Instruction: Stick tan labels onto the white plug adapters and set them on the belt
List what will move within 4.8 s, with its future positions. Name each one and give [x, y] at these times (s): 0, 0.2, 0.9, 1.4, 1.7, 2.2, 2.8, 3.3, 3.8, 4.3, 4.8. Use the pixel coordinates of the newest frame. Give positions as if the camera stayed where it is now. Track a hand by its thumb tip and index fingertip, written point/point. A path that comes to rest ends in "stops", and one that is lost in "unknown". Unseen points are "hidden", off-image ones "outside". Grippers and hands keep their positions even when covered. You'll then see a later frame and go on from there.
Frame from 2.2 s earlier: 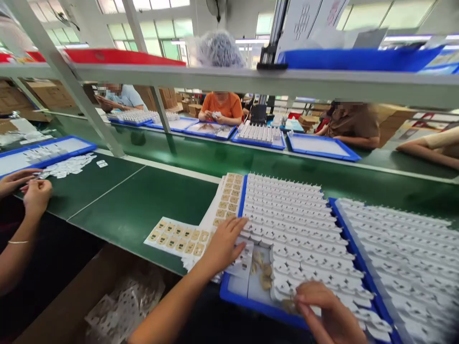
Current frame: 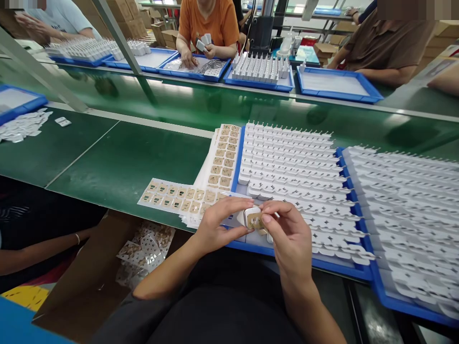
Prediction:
white plug adapter: [249, 217] [249, 216] [249, 218] [250, 213] [251, 209] [253, 211] [248, 213] [167, 166] [139, 153] [136, 152] hidden
tan label: [255, 221] [255, 220] [251, 219] [249, 214] [252, 213] [251, 218] [246, 215] hidden hidden hidden hidden
partly used clear label sheet: [217, 207] [217, 207] [217, 207] [217, 207] [217, 207] [217, 207] [217, 207] [217, 207] [206, 206] [212, 202] [213, 207]
left hand: [253, 229]/[256, 205] [253, 230]/[256, 205] [253, 226]/[255, 207] [252, 222]/[244, 210] [248, 215]/[248, 210] [251, 216]/[253, 214] [246, 219]/[244, 204] [172, 171]/[161, 155] [147, 156]/[136, 146] [209, 207]/[217, 198] [210, 220]/[217, 200]
right hand: [265, 214]/[266, 214] [265, 214]/[265, 214] [257, 213]/[260, 211] [254, 213]/[250, 204] [251, 210]/[251, 203] [257, 209]/[254, 209] [256, 216]/[249, 218] [269, 204]/[265, 196] [228, 205]/[221, 199] [218, 211]/[213, 205] [217, 214]/[213, 208]

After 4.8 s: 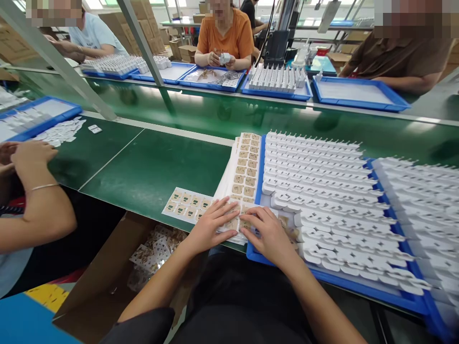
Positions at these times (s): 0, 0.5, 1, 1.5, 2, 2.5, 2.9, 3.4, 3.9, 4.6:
white plug adapter: hidden hidden hidden hidden hidden hidden hidden [283, 195] [295, 218] [274, 234]
tan label: hidden hidden hidden hidden hidden [265, 215] [310, 240] hidden hidden [294, 271]
partly used clear label sheet: [240, 219] [245, 218] [249, 209] [248, 210] [251, 214] [256, 218] [262, 217] [227, 214] stops
left hand: [235, 232]/[243, 211] [238, 230]/[246, 210] [246, 226]/[252, 220] [242, 226]/[253, 216] [242, 227]/[251, 216] [252, 227]/[256, 207] [268, 213]/[270, 199] [285, 201]/[284, 199] [289, 210]/[284, 204] [280, 247]/[283, 220]
right hand: [243, 226]/[239, 219] [253, 222]/[249, 225] [258, 216]/[253, 220] [254, 222]/[251, 212] [275, 215]/[270, 205] [274, 223]/[274, 212] [316, 234]/[318, 235] [359, 247]/[365, 246] [310, 259]/[311, 262] [303, 259]/[301, 260]

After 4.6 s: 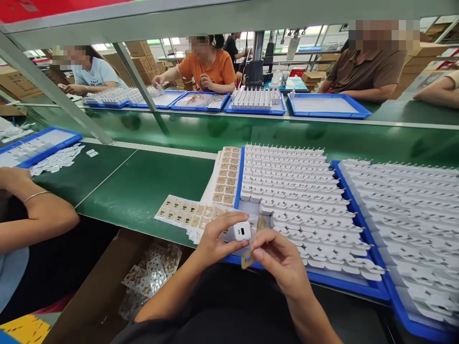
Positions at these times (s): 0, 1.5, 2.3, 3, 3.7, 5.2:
white plug adapter: [241, 231] [237, 232] [235, 227] [238, 227] [235, 222] [163, 178]
tan label: [247, 258] [239, 234] [237, 228] [240, 227] [238, 225] hidden
partly used clear label sheet: [209, 221] [209, 221] [209, 221] [209, 221] [209, 221] [227, 223]
left hand: [246, 243]/[248, 218] [247, 242]/[247, 220] [245, 233]/[238, 215] [245, 231]/[238, 215] [240, 229]/[239, 217] [165, 182]/[160, 174]
right hand: [255, 246]/[255, 249] [246, 229]/[246, 228] [247, 224]/[240, 220] [248, 220]/[241, 216] [239, 220]/[238, 218] [242, 229]/[237, 223]

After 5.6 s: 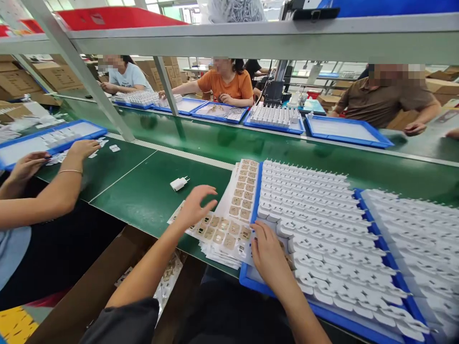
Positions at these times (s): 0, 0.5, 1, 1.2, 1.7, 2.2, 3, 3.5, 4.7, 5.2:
white plug adapter: hidden hidden hidden hidden hidden [285, 231] [253, 244] [260, 242] [259, 246] [258, 247]
tan label: hidden hidden hidden hidden [244, 265] hidden hidden hidden [260, 248] [261, 248]
partly used clear label sheet: [235, 238] [235, 241] [231, 247] [230, 245] [226, 230] stops
left hand: [213, 201]/[214, 194] [241, 225]/[239, 225] [245, 231]/[239, 231] [246, 228]/[240, 229] [255, 226]/[260, 213] [284, 243]/[289, 223] [249, 248]/[248, 231] [262, 259]/[261, 233] [256, 254]/[265, 233] [258, 253]/[266, 234]
right hand: [256, 238]/[248, 227] [253, 231]/[245, 224] [251, 233]/[244, 230] [254, 234]/[246, 233] [254, 260]/[250, 265] [253, 275]/[249, 279] [262, 271]/[262, 274] unknown

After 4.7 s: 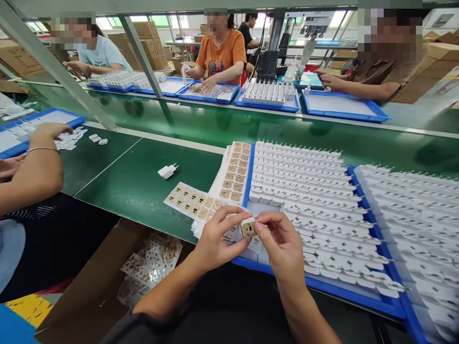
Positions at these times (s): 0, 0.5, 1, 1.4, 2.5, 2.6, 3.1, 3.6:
white plug adapter: [247, 227] [247, 228] [247, 228] [249, 229] [251, 232] [251, 232] [251, 232] [219, 200]
tan label: [249, 229] [249, 229] [247, 229] [251, 231] [252, 237] [253, 236] [252, 234] [278, 218]
left hand: [246, 235]/[254, 215] [247, 235]/[255, 216] [245, 233]/[253, 214] [251, 234]/[250, 218] [254, 236]/[256, 227] [255, 236]/[255, 226] [252, 241]/[254, 222] [218, 205]/[216, 191]
right hand: [258, 223]/[259, 223] [256, 223]/[259, 223] [252, 225]/[256, 218] [251, 229]/[252, 217] [256, 226]/[253, 225] [258, 226]/[254, 224] [261, 224]/[256, 223] [281, 221]/[277, 215]

